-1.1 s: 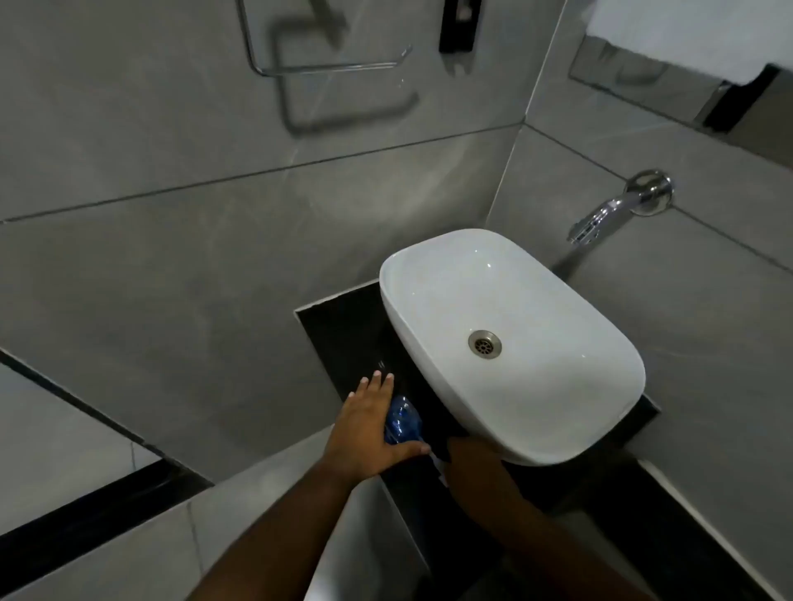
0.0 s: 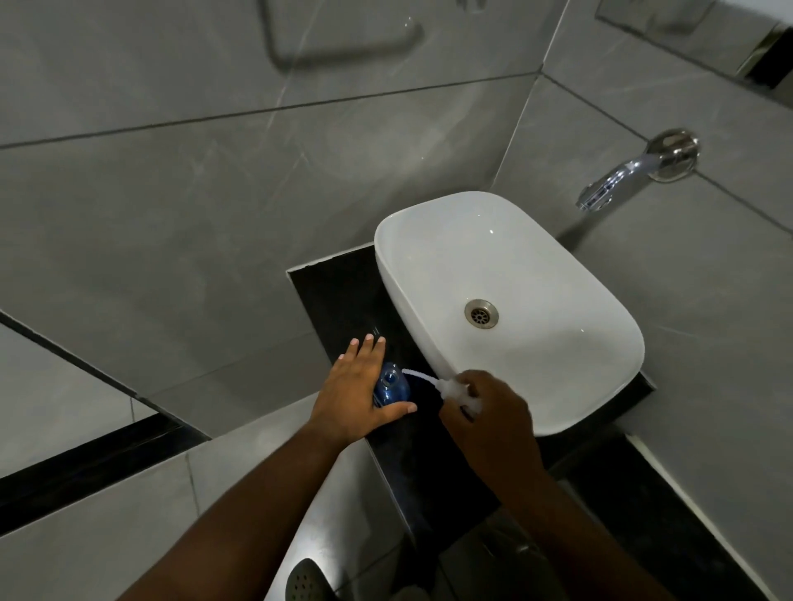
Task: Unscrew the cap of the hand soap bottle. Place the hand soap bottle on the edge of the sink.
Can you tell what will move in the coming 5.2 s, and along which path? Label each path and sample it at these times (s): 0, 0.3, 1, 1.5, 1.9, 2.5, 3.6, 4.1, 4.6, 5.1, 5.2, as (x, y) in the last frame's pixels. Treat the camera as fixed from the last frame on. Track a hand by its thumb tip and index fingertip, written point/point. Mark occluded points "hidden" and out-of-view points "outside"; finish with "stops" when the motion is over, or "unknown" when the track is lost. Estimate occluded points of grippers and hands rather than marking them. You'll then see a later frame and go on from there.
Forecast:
white pump cap with tube: (454, 392) (445, 353) (393, 373) stops
right hand: (443, 397)/(453, 388) (436, 357)/(441, 342) (391, 386)/(393, 358) (384, 387)/(385, 354) (388, 390)/(389, 358) (378, 382)/(394, 366) (388, 384)/(389, 354) (390, 383)/(393, 366) (381, 389)/(389, 370) (387, 388)/(382, 368) (383, 384)/(379, 360)

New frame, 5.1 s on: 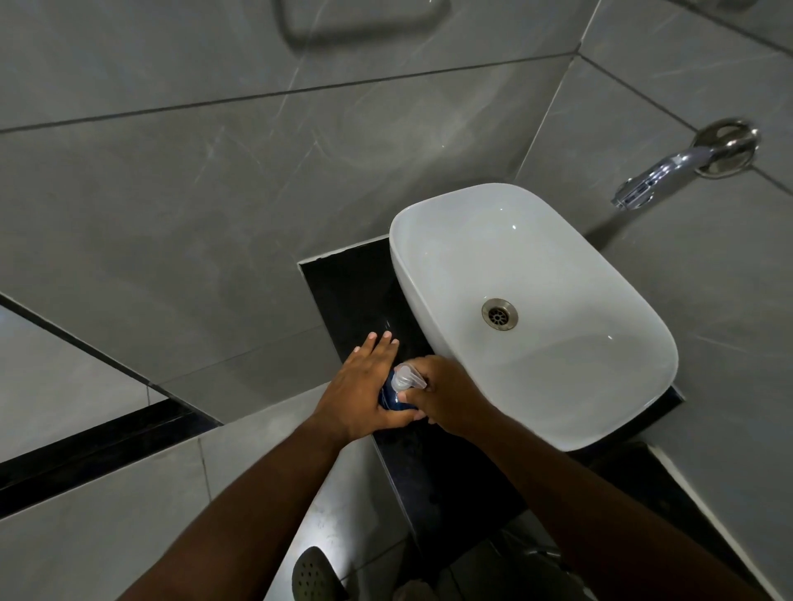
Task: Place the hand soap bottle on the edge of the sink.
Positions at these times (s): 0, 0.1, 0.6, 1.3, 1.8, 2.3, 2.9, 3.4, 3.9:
blue hand soap bottle: (393, 394) (394, 392) (393, 395) (393, 395) (399, 395) (401, 395) (397, 394) (355, 327) (326, 262)
white pump cap with tube: (408, 379) (408, 378) (407, 380) (407, 380) (406, 381) (402, 376) (403, 377) (361, 308) (328, 239)
left hand: (422, 411)/(396, 337) (423, 411)/(397, 338) (417, 407)/(395, 340) (415, 405)/(394, 342) (425, 411)/(398, 339) (425, 409)/(394, 342) (425, 418)/(379, 350) (375, 343)/(353, 305) (341, 277)/(324, 251)
right hand: (398, 393)/(394, 371) (394, 389)/(391, 363) (393, 387)/(396, 368) (397, 390)/(401, 369) (416, 382)/(395, 362) (403, 380)/(409, 369) (402, 392)/(405, 363) (365, 320)/(359, 318) (333, 255)/(333, 260)

